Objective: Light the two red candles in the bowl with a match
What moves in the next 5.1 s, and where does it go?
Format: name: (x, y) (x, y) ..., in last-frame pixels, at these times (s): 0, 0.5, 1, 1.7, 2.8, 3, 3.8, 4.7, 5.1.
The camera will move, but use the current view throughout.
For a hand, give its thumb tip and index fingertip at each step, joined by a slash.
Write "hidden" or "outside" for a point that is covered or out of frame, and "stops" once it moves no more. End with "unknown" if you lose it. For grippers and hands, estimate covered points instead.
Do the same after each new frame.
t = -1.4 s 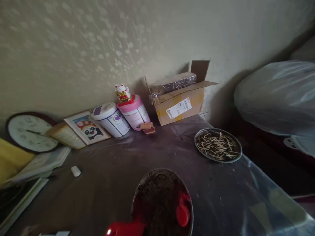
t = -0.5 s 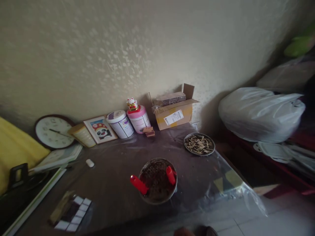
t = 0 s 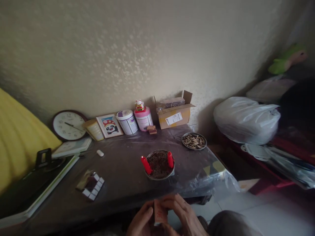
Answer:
small reddish-brown matchbox: (160, 212) (159, 213) (159, 213) (159, 211) (158, 207) (157, 206) (160, 217) (161, 226) (160, 228)
left hand: (152, 207)/(159, 203) (153, 210)/(160, 204) (151, 206)/(159, 201) (152, 206)/(161, 197) (150, 203)/(157, 191) (150, 203)/(156, 191) (155, 207)/(162, 199) (157, 212)/(167, 209) (158, 216)/(165, 204)
right hand: (163, 224)/(160, 208) (165, 224)/(159, 210) (166, 225)/(159, 209) (167, 223)/(159, 207) (165, 218)/(157, 202) (164, 214)/(157, 200) (167, 203)/(162, 205) (167, 210)/(168, 217) (167, 212)/(168, 217)

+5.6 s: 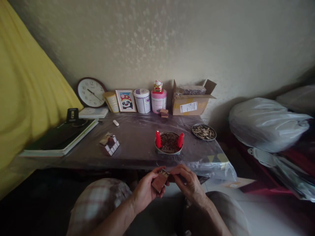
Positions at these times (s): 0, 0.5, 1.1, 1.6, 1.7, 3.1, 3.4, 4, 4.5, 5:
small reddish-brown matchbox: (160, 181) (161, 187) (162, 182) (161, 181) (162, 181) (160, 181) (158, 177) (151, 174) (147, 167) (162, 156)
wooden matchstick: hidden hidden hidden hidden hidden (169, 171) hidden hidden hidden (177, 158)
left hand: (159, 174)/(165, 168) (164, 178)/(170, 176) (162, 176)/(168, 170) (161, 175)/(167, 170) (161, 175)/(167, 170) (160, 174)/(165, 171) (158, 169)/(161, 166) (150, 166)/(150, 167) (147, 172)/(153, 158) (164, 161)/(166, 153)
right hand: (175, 175)/(171, 174) (170, 180)/(168, 182) (174, 173)/(171, 174) (172, 175)/(168, 175) (171, 176)/(167, 176) (175, 171)/(172, 171) (169, 175)/(167, 170) (149, 184)/(153, 169) (152, 175)/(154, 164) (186, 164)/(186, 159)

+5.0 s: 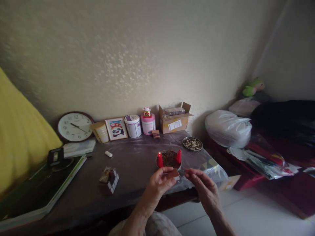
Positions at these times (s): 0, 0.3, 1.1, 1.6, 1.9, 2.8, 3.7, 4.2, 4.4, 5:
small reddish-brown matchbox: (173, 174) (178, 171) stops
wooden matchstick: (183, 172) (187, 169) (185, 167) (184, 169) (184, 168) (185, 169) (189, 164) (196, 157) (197, 156) (191, 155)
left hand: (177, 177)/(174, 170) (179, 172)/(178, 169) (178, 172)/(177, 168) (179, 172)/(178, 168) (179, 171)/(177, 168) (180, 171)/(179, 169) (178, 171)/(178, 170) (176, 170)/(175, 169) stops
right hand: (192, 175)/(189, 171) (194, 172)/(192, 170) (191, 170)/(188, 168) (189, 172)/(187, 171) (189, 173)/(187, 172) (190, 173)/(188, 172) (193, 167)/(190, 166) (200, 159)/(199, 161) (199, 158)/(198, 160) (194, 156)/(193, 156)

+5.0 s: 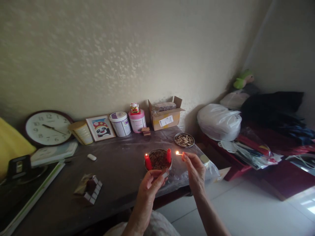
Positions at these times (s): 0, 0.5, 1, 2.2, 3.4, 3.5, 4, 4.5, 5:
wooden matchstick: (180, 154) (176, 152) (173, 151) (171, 151) (214, 138) (193, 141) (198, 142) (190, 143) (184, 134)
right hand: (184, 155)/(183, 155) (180, 155)/(181, 155) (177, 153)/(178, 154) (174, 152)/(175, 154) (209, 137)/(207, 142) (199, 141)/(202, 144) (203, 142)/(202, 145) (193, 144)/(192, 144) (186, 133)/(186, 135)

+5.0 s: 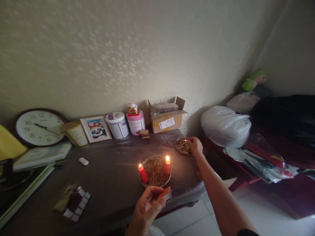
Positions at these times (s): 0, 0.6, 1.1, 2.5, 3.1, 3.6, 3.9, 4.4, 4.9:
small reddish-brown matchbox: (165, 194) (172, 204) (167, 217) (163, 229) outside outside outside outside outside
left hand: (163, 197)/(164, 195) (171, 207)/(170, 202) (170, 221)/(167, 208) outside/(163, 225) outside outside outside outside outside
right hand: (188, 139)/(189, 140) (188, 198)/(183, 199) (171, 225)/(169, 208) outside/(164, 224) outside outside outside outside outside

